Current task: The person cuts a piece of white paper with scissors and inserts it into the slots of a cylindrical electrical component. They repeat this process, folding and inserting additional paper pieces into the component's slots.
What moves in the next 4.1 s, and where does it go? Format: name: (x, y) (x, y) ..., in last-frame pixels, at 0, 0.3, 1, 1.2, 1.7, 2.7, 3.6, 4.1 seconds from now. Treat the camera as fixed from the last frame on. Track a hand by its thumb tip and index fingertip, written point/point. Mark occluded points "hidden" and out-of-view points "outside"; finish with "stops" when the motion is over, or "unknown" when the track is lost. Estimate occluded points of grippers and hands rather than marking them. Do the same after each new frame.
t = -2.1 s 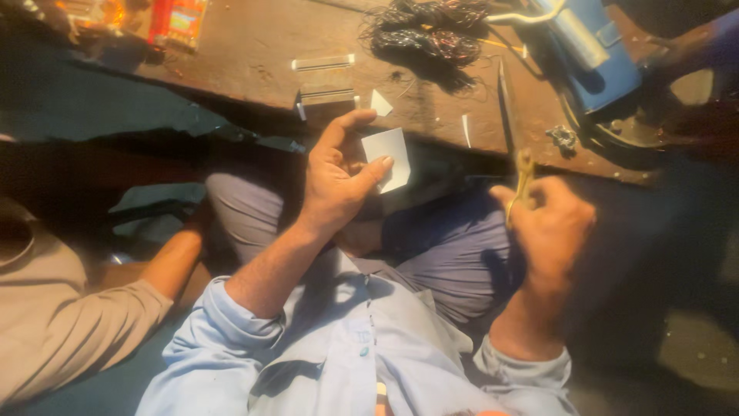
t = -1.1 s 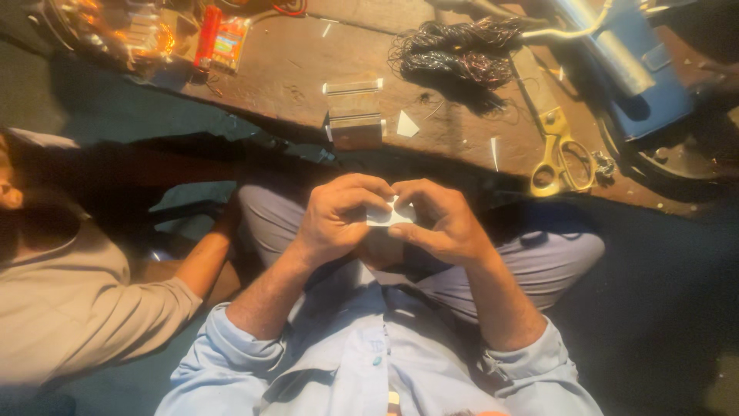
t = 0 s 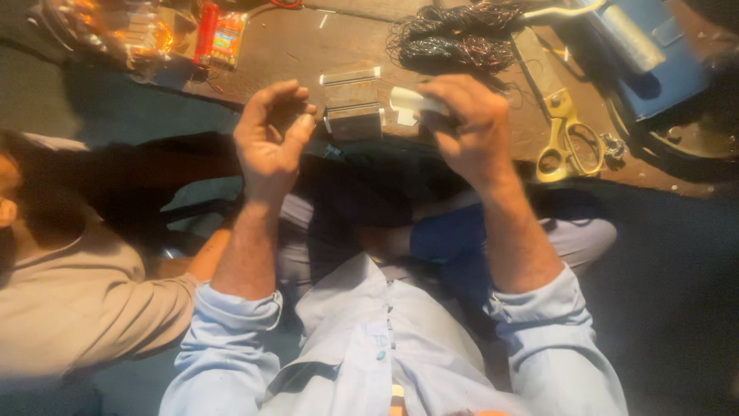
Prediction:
white paper piece: (416, 102) (438, 63) hidden hidden hidden hidden (347, 103) (418, 170)
cylindrical metal motor stator: (352, 103) (385, 91) (385, 79) (383, 83) (391, 80) (404, 87) (401, 93) (401, 93)
left hand: (313, 116)/(297, 83) (384, 71)/(370, 23) (392, 58)/(384, 35) (390, 63)/(382, 35) (390, 53)/(391, 34) (385, 79)/(406, 39) (323, 107)/(313, 94) (406, 169)/(409, 152)
right hand: (419, 113)/(424, 86) (431, 70)/(435, 46) (435, 46)/(425, 27) (415, 56)/(416, 36) (436, 53)/(424, 30) (446, 50)/(451, 39) (423, 98)/(460, 37) (433, 184)/(436, 156)

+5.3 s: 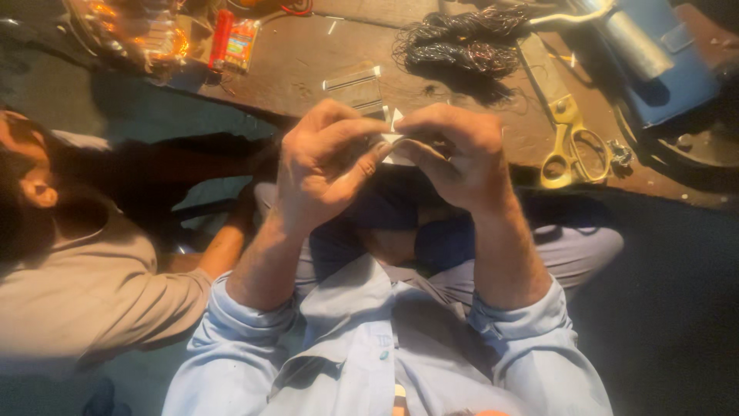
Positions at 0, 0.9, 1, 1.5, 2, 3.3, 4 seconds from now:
white paper piece: (395, 148) (394, 195) (385, 198) (364, 201) (341, 203) hidden hidden
left hand: (370, 154)/(372, 130) (389, 215)/(386, 199) (381, 216)/(375, 202) (353, 217)/(345, 204) (321, 198)/(325, 186) (285, 70)/(277, 39) (330, 61)/(324, 24)
right hand: (402, 142)/(406, 123) (408, 210)/(419, 198) (401, 212)/(409, 197) (383, 201)/(378, 195) (338, 233)/(335, 176) (344, 66)/(325, 48) (375, 56)/(361, 31)

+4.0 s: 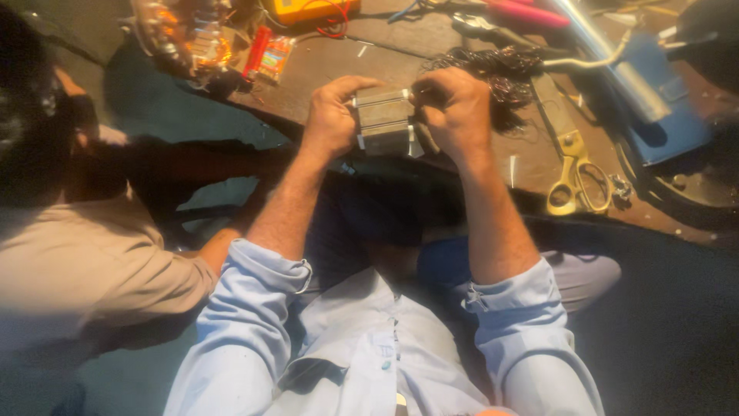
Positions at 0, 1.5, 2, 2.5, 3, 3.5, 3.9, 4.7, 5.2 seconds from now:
cylindrical metal motor stator: (385, 120) (385, 122) (371, 115) (363, 114) (369, 111) (378, 112) (387, 114) (382, 116) (388, 117)
left hand: (393, 101)/(391, 76) (339, 118)/(329, 74) (263, 128)/(206, 70) (251, 124)/(196, 82) (254, 118)/(213, 78) (274, 106)/(255, 67) (302, 110)/(298, 90) (314, 101)/(319, 92) (366, 94)/(372, 82)
right hand: (421, 99)/(414, 82) (405, 113)/(396, 90) (308, 118)/(309, 102) (294, 105)/(302, 86) (299, 106)/(307, 65) (309, 110)/(321, 95) (346, 110)/(356, 97) (375, 104)/(380, 97) (422, 96)/(429, 88)

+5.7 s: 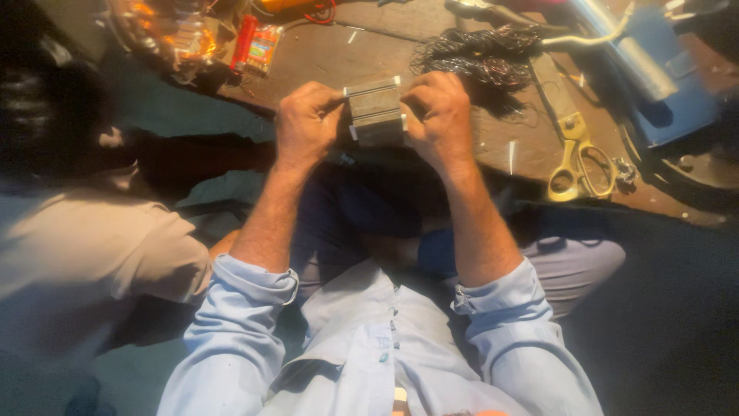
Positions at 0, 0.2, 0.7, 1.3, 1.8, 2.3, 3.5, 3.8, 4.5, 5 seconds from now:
white paper piece: hidden hidden hidden hidden hidden hidden (342, 113) (339, 108) (350, 174) (411, 198)
cylindrical metal motor stator: (375, 111) (380, 113) (381, 113) (381, 113) (362, 107) (375, 108) (397, 85) stops
left hand: (343, 99)/(347, 89) (328, 111)/(329, 99) (297, 116)/(293, 96) (393, 179)/(368, 71) (394, 159)/(379, 40) (394, 159)/(392, 49) (346, 123)/(342, 109) (339, 114)/(340, 109) (323, 177)/(327, 177) (390, 197)/(398, 199)
right hand: (397, 104)/(403, 96) (379, 111)/(388, 102) (374, 96)/(380, 87) (450, 91)/(452, 90) (484, 91)/(486, 87) (465, 96)/(470, 91) (383, 106)/(389, 93) (384, 105)/(388, 90) (416, 150)/(421, 127) (429, 196)/(428, 179)

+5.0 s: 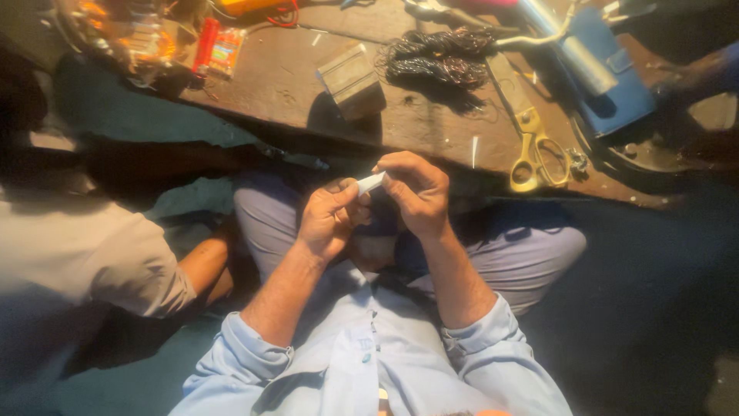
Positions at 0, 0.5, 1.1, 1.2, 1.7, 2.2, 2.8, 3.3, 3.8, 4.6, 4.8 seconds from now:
white paper piece: (368, 184) (404, 221) (363, 242) (360, 236) (334, 213) (331, 218) (318, 223) (292, 211) (296, 241) (319, 253) (323, 246)
left hand: (350, 185)/(358, 187) (398, 215)/(398, 192) (346, 234)/(356, 224) (343, 226)/(352, 216) (332, 204)/(331, 191) (328, 205)/(326, 196) (314, 210)/(315, 211) (280, 204)/(273, 207) (298, 216)/(307, 219) (319, 247)/(316, 243) (326, 240)/(317, 234)
right hand: (384, 180)/(382, 164) (416, 214)/(417, 188) (371, 223)/(367, 216) (366, 217)/(362, 208) (341, 199)/(341, 190) (340, 201)/(339, 195) (327, 208)/(327, 202) (306, 202)/(307, 197) (313, 240)/(297, 219) (327, 243)/(324, 232) (329, 228)/(328, 222)

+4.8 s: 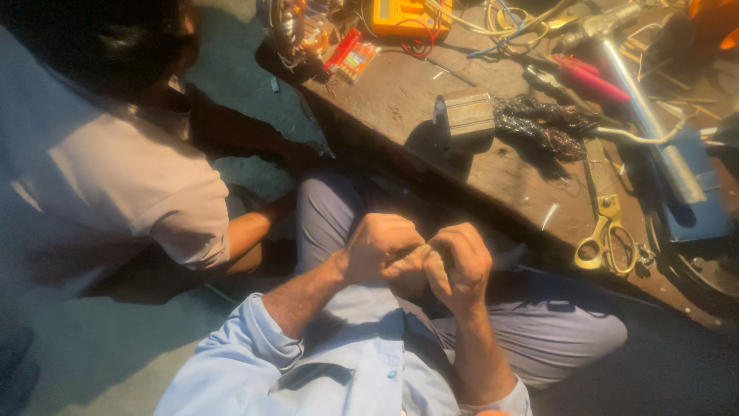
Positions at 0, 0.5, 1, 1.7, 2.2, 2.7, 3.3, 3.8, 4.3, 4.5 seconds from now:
white paper piece: (422, 261) (444, 248) (450, 253) (423, 363) outside outside outside outside stops
left hand: (426, 257)/(417, 248) (443, 258)/(432, 249) (426, 262)/(444, 260) (413, 364)/(417, 329) outside outside outside outside outside outside
right hand: (432, 246)/(435, 241) (452, 251)/(462, 245) (492, 265)/(473, 256) (437, 363)/(441, 333) outside outside outside outside outside outside

